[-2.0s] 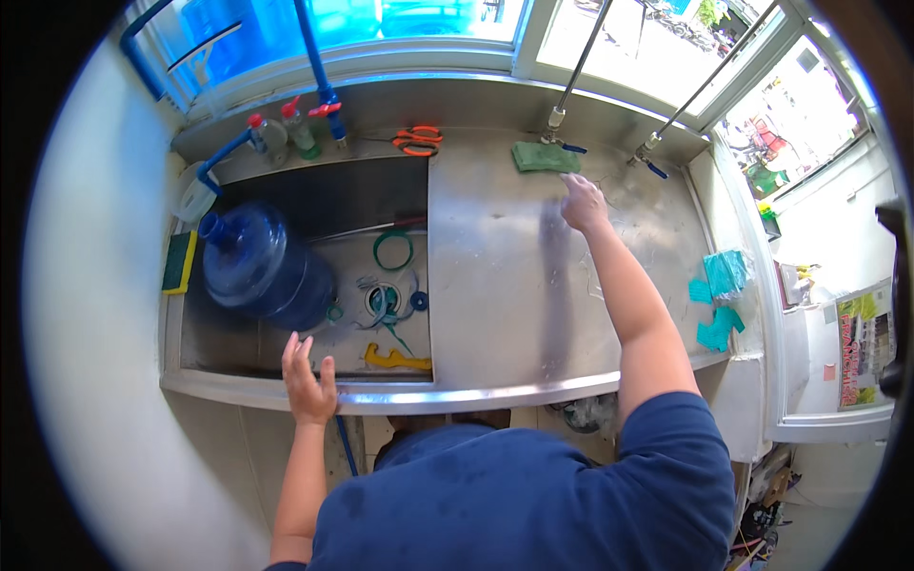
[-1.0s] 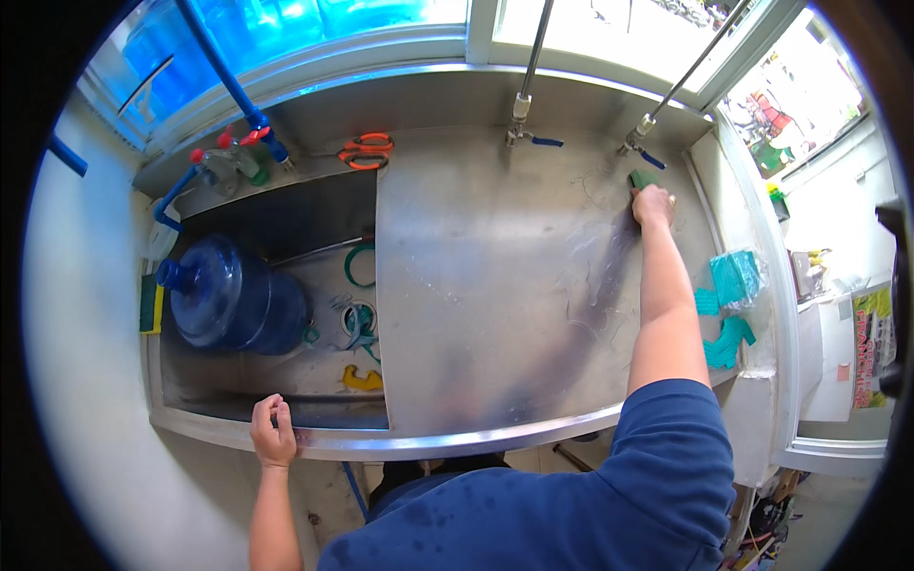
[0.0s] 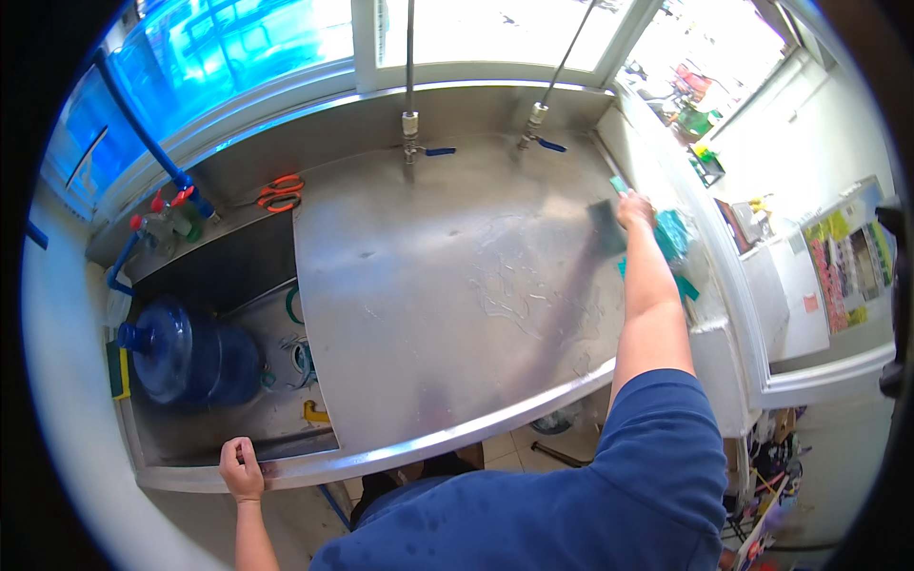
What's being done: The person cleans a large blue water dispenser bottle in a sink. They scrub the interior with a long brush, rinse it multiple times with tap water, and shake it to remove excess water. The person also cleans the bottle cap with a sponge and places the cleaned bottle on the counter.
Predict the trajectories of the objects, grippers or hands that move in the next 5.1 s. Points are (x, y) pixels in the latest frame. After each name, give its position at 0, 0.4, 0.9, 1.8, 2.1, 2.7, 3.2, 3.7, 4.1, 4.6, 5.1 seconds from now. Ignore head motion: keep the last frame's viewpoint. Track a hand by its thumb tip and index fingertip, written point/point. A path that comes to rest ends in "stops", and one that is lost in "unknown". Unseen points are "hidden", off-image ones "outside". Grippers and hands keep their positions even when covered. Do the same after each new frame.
green cleaning cloth: (621, 188) (484, 215) (515, 281) (428, 357) (313, 379) (555, 291) (490, 289) (361, 323) (291, 435) (408, 179) (407, 179)
left hand: (243, 441)/(244, 442) (245, 441)/(245, 443) (241, 433)/(240, 436) (242, 438)/(241, 439) (241, 438)/(240, 440) (247, 442)/(247, 443) (254, 445)/(253, 444) (262, 453)/(263, 451) (255, 450)/(262, 449) (209, 430)/(201, 417) (150, 321)/(122, 309)
right hand: (617, 193)/(626, 198) (487, 213)/(492, 218) (522, 271)/(509, 276) (435, 370)/(435, 366) (344, 374)/(346, 374) (566, 285)/(566, 285) (499, 274)/(499, 274) (373, 315)/(380, 315) (310, 425)/(324, 421) (420, 191)/(425, 170) (269, 243)/(279, 209)

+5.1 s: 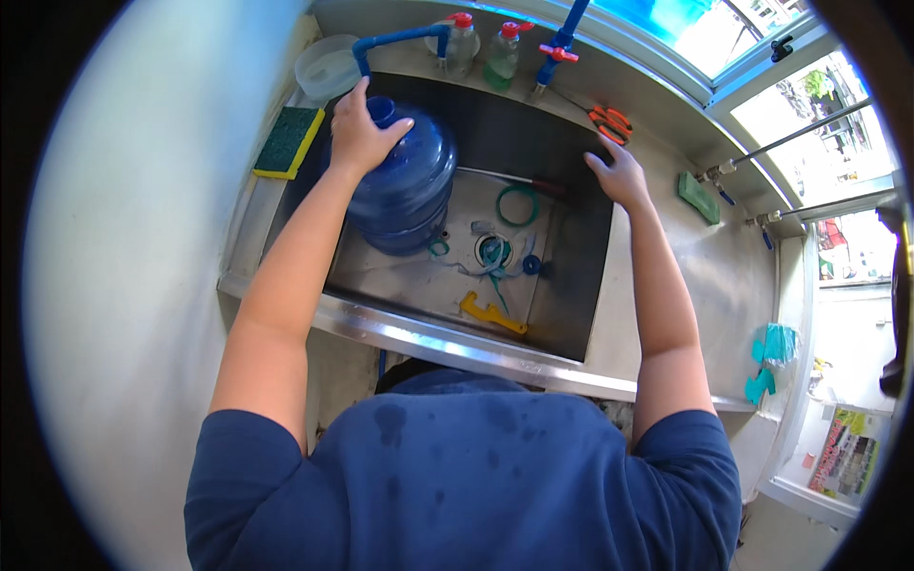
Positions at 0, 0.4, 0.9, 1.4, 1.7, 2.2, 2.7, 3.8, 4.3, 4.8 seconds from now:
large blue water bottle: (401, 178) (395, 179) (393, 162) (383, 165) (380, 177) (379, 197) (362, 217) (373, 200) (372, 207) (382, 226)
long metal bottle brush with maroon handle: (496, 176) (496, 176) (496, 176) (496, 176) (469, 171) (499, 147) (527, 83) (575, 16) (634, 83) (647, 218)
left hand: (405, 122)/(365, 84) (402, 136)/(382, 107) (344, 104)/(338, 87) (357, 150)/(356, 109) (361, 164)/(354, 135) (383, 191)/(379, 167) (404, 118)/(375, 66) (375, 140)/(381, 130) (398, 154)/(425, 138) (395, 141)/(409, 133)
right hand: (590, 155)/(606, 135) (534, 73)/(544, 84) (542, 47)/(534, 58) (522, 189)/(524, 186) (519, 192)/(522, 190) (553, 175)/(560, 171) (748, 215)/(762, 210) unknown

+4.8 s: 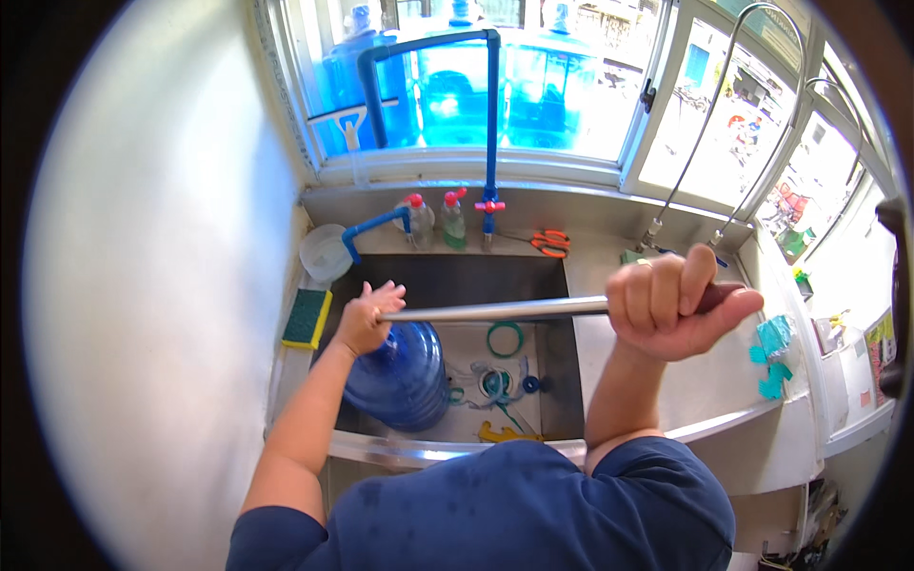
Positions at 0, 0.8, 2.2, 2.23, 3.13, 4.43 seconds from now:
large blue water bottle: (396, 373) (378, 371) (410, 365) (407, 366) (397, 373) (418, 380)
long metal bottle brush with maroon handle: (521, 310) (358, 265) (357, 394) (339, 409) (297, 434) (464, 349)
left hand: (391, 309)/(399, 301) (387, 327)/(333, 302) (445, 371)/(438, 343) (447, 368)/(434, 338) (446, 382)/(442, 349) (455, 383)/(460, 355)
right hand: (768, 268)/(691, 282) (360, 138)/(369, 189) (436, 298)/(435, 319) (422, 328)/(421, 343) (458, 330)/(447, 358) (546, 205)/(551, 245)

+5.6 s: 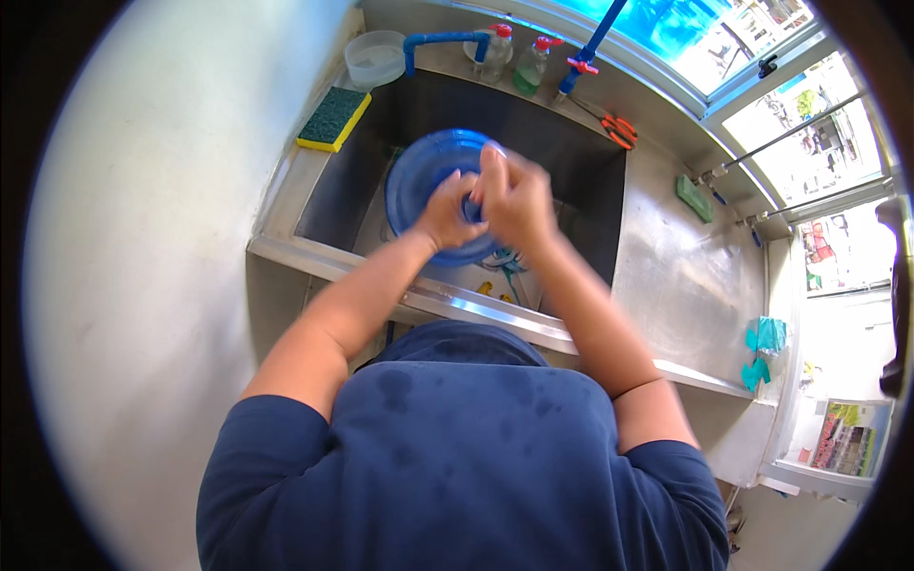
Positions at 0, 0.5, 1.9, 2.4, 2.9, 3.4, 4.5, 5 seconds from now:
large blue water bottle: (446, 197) (447, 203) (453, 204) (454, 207) (451, 195) (467, 201) (464, 193) (447, 200)
long metal bottle brush with maroon handle: (476, 203) (490, 206) (465, 246) (463, 265) (500, 202) (491, 217) (543, 198) (588, 179)
left hand: (492, 218)/(495, 180) (494, 226)/(498, 193) (476, 235)/(476, 217) (474, 243)/(475, 225) (477, 216)/(476, 190) (497, 216)/(488, 185) (483, 225)/(494, 198) (487, 226)/(491, 199)
right hand: (482, 151)/(477, 177) (503, 171)/(497, 188) (433, 228)/(443, 234) (428, 250)/(447, 256) (485, 131)/(506, 168) (468, 200)/(471, 212) (621, 158)/(594, 181) (674, 119)/(638, 143)

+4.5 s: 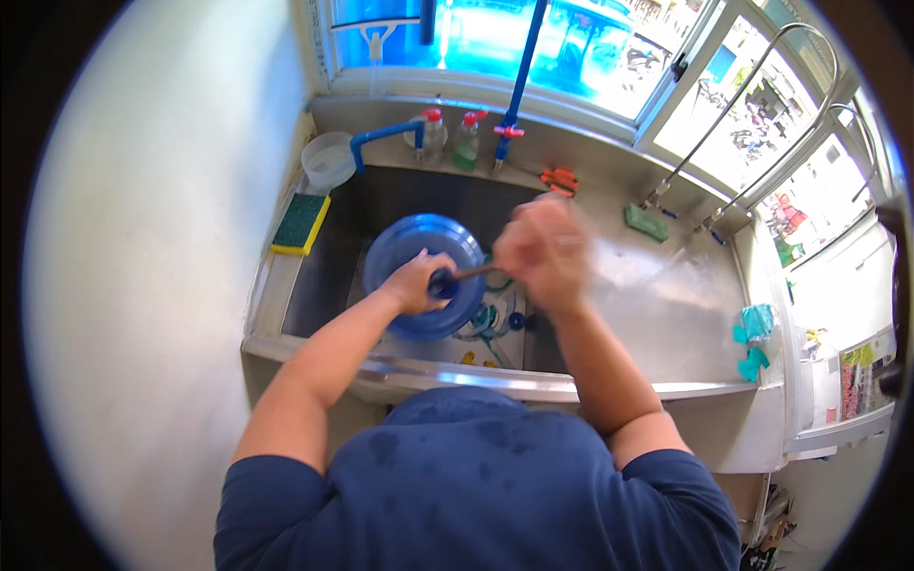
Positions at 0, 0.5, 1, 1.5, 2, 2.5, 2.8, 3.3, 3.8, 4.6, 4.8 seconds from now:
large blue water bottle: (424, 276) (410, 285) (413, 283) (417, 285) (412, 282) (414, 287) (415, 289) (413, 293) (412, 294) (415, 300) (412, 292)
long metal bottle brush with maroon handle: (477, 270) (510, 244) (541, 231) (534, 219) (493, 231) (467, 256) (493, 244) (532, 217) (534, 210) (460, 210) (447, 211)
left hand: (446, 302)/(451, 275) (450, 301)/(450, 276) (436, 299)/(445, 269) (437, 297)/(447, 266) (427, 293)/(434, 260) (442, 300)/(448, 259) (446, 298)/(450, 268) (437, 307)/(446, 274) (444, 294)/(448, 262) (442, 288)/(443, 258) (452, 277)/(442, 235)
right hand: (535, 217)/(519, 243) (574, 165)/(549, 198) (620, 145)/(599, 188) (629, 92)/(628, 149) (528, 170)/(520, 199) (517, 175)/(507, 217) (585, 116)/(582, 165) (586, 116)/(591, 153) (577, 103)/(584, 145) (472, 77)/(485, 117) (441, 101)/(457, 135)

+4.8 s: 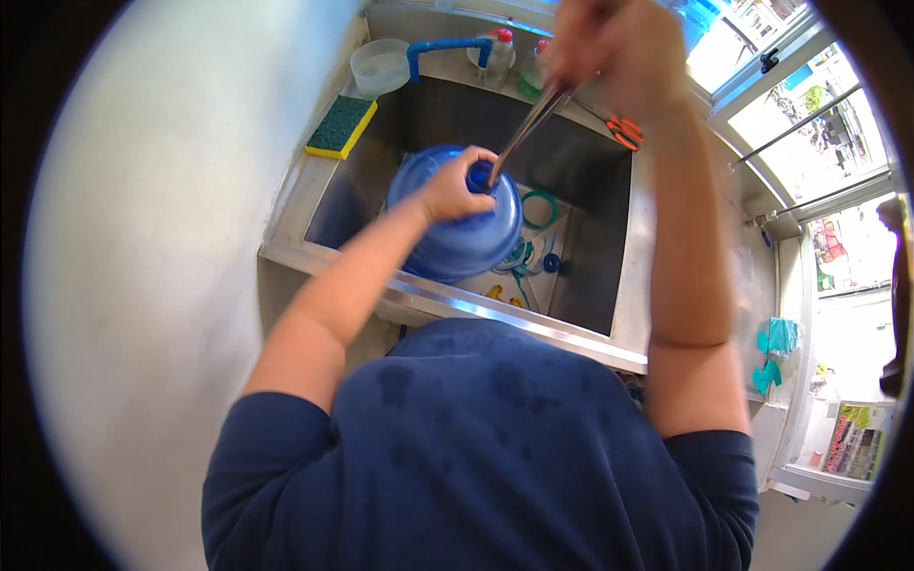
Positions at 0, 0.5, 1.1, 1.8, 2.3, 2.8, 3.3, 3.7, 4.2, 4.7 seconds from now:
large blue water bottle: (454, 213) (429, 209) (417, 210) (414, 211) (423, 186) (436, 173) (477, 166) (503, 174) (477, 207) (477, 210)
long metal bottle brush with maroon handle: (528, 126) (444, 145) (409, 150) (408, 165) (450, 129) (479, 85) (577, 106) (616, 123) (599, 147) (590, 132)
left hand: (501, 205)/(497, 159) (454, 179)/(447, 148) (448, 183)/(436, 151) (452, 196)/(437, 160) (465, 167)/(456, 135) (475, 145)/(452, 109) (529, 144)/(526, 140) (548, 196)/(557, 168) (542, 179)/(544, 135) (538, 191)/(539, 159)
right hand: (545, 4)/(556, 44) (438, 82)/(447, 111) (406, 119)/(421, 145) (404, 114)/(415, 139) (449, 69)/(457, 92) outside/(551, 1) (615, 48)/(607, 75) (607, 89)/(604, 118) (623, 107)/(613, 131) (598, 82)/(602, 114)

